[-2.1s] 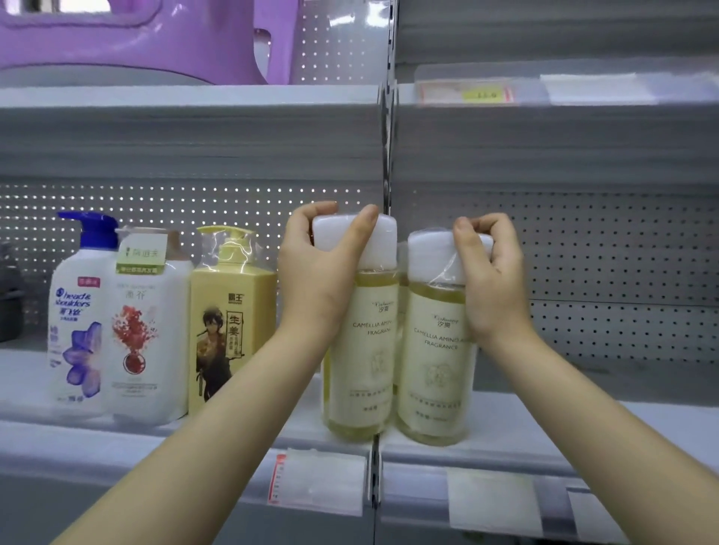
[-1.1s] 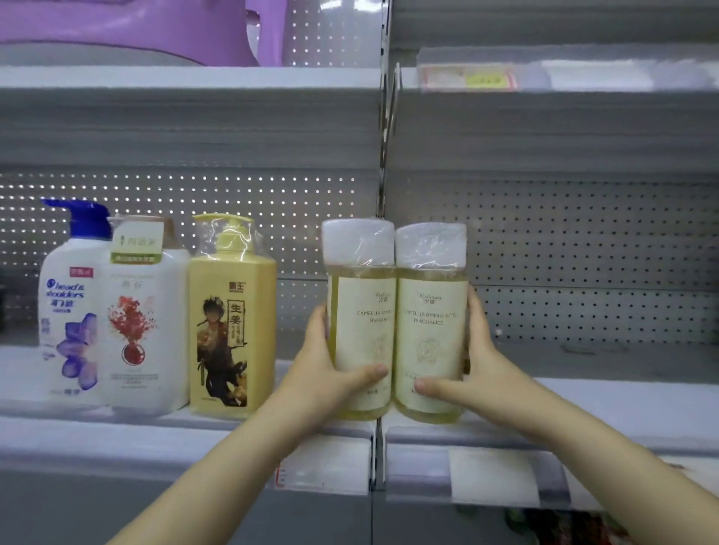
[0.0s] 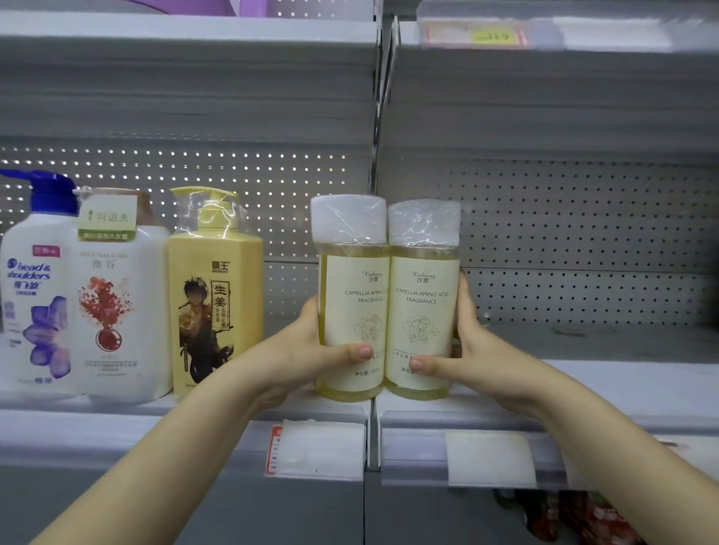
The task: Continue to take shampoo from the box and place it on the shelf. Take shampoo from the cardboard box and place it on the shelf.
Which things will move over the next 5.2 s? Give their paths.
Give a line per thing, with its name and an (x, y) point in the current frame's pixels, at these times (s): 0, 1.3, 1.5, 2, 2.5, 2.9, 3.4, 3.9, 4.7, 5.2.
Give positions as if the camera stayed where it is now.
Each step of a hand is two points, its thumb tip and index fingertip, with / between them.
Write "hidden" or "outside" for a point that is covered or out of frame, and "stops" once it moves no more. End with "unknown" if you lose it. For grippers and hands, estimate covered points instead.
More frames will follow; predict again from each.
left hand: (372, 355)/(345, 295) (365, 349)/(299, 281) (298, 419)/(299, 373) outside unknown
right hand: (413, 366)/(452, 267) (399, 342)/(455, 268) (404, 402)/(413, 361) outside outside unknown

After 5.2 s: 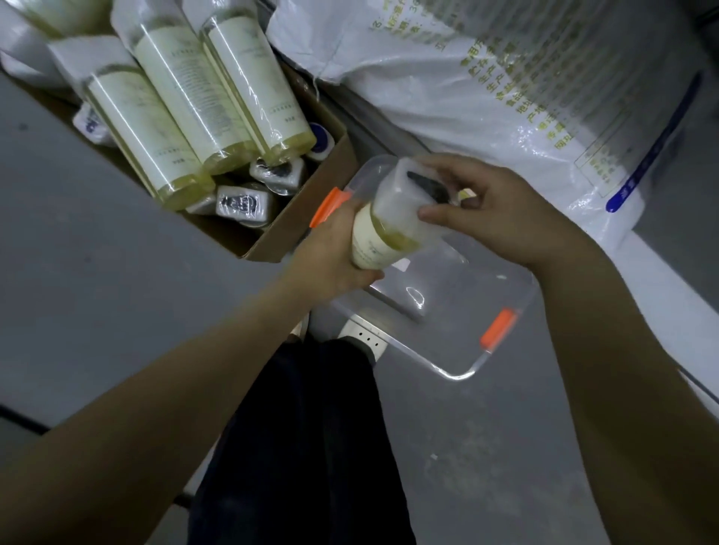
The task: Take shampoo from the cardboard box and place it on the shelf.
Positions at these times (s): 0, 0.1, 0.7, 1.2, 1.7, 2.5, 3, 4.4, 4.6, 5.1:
yellow shampoo bottle with white cap: (395, 216) (379, 210) (364, 198) (335, 218) (318, 217) hidden hidden hidden hidden hidden
yellow shampoo bottle with white cap: (135, 124) (135, 124) (135, 124) (133, 122) (114, 180) hidden hidden hidden hidden hidden
left hand: (384, 276)/(370, 201) (386, 266)/(365, 194) (171, 103)/(107, 63) (175, 125)/(142, 153) (148, 195)/(139, 217) unknown
right hand: (416, 209)/(411, 157) (404, 181)/(418, 124) (410, 138)/(352, 159) (357, 149)/(316, 188) (318, 153)/(300, 179) unknown

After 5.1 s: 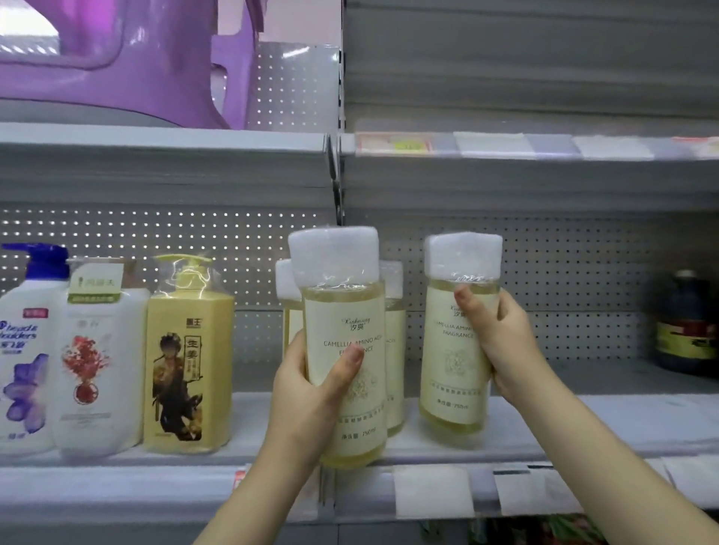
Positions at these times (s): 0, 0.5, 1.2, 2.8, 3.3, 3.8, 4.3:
yellow shampoo bottle with white cap: (460, 333) (442, 347) (429, 338) (412, 322) stops
yellow shampoo bottle with white cap: (342, 346) (357, 358) (360, 354) stops
left hand: (362, 354)/(348, 333) (375, 368)/(359, 344) (378, 358)/(363, 341) (377, 360)/(368, 334) (379, 362)/(370, 332) (381, 364)/(369, 333) (386, 359)/(367, 340)
right hand: (449, 288)/(455, 290) (434, 309)/(435, 311) (419, 376)/(433, 336) (394, 350)/(401, 337) (388, 349)/(405, 338) (399, 345)/(414, 322) (415, 315)/(408, 318)

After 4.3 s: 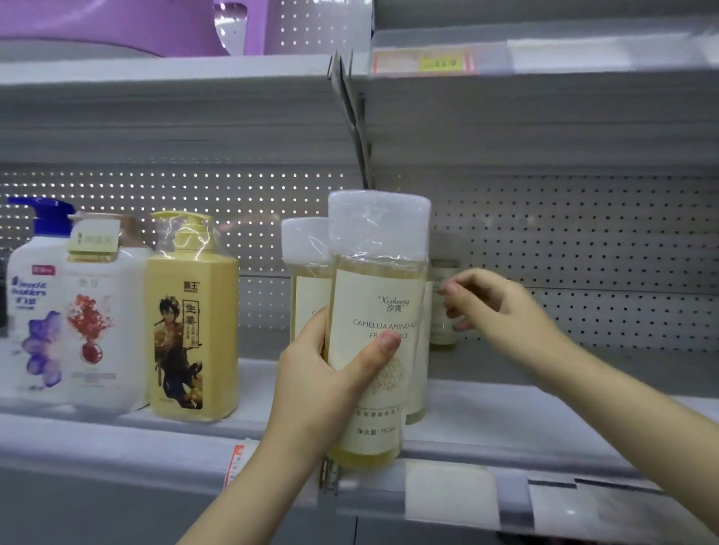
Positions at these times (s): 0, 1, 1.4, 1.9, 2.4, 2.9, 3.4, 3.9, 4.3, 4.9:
yellow shampoo bottle with white cap: (374, 328) (493, 325) (473, 327) (466, 316) (451, 302) (448, 300) (449, 298) (458, 303) stops
left hand: (394, 341)/(378, 315) (428, 265)/(396, 215) (422, 269)/(393, 220) (419, 268)/(390, 219) (417, 268)/(390, 219) (417, 267)/(388, 218) (421, 271)/(392, 221) (415, 264)/(395, 207) (246, 459)/(258, 358) unknown
right hand: (442, 287)/(434, 291) (521, 312)/(497, 296) (480, 321)/(476, 307) (454, 353)/(471, 301) (428, 328)/(455, 291) (420, 328)/(443, 288) (418, 328)/(447, 293) (469, 268)/(471, 262) (412, 403)/(402, 369) outside

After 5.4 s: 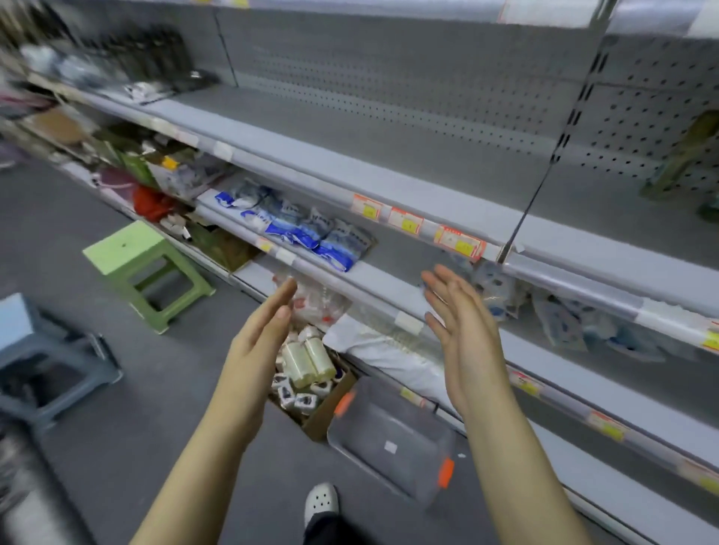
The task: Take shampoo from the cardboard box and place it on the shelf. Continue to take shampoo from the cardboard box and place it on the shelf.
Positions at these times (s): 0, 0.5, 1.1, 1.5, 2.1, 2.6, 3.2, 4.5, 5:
yellow shampoo bottle with white cap: (297, 361) (297, 361) (297, 361) (297, 361) (297, 361) (297, 361) (296, 358) (222, 299) (205, 213)
yellow shampoo bottle with white cap: (317, 354) (317, 354) (317, 354) (317, 354) (317, 354) (317, 354) (316, 352) (251, 288) (249, 207)
left hand: (289, 309)/(295, 278) (138, 315)/(146, 296) (96, 327)/(113, 314) (149, 316)/(162, 309) (242, 321)/(246, 323) (275, 351)/(274, 356) (290, 347)/(284, 356) (196, 277)/(210, 283) (148, 175)/(198, 190)
right hand: (445, 282)/(433, 265) (275, 296)/(269, 285) (200, 307)/(202, 302) (229, 300)/(232, 298) (289, 311)/(293, 312) (304, 344)/(309, 343) (303, 348)/(312, 345) (217, 270)/(242, 284) (234, 185)/(216, 192)

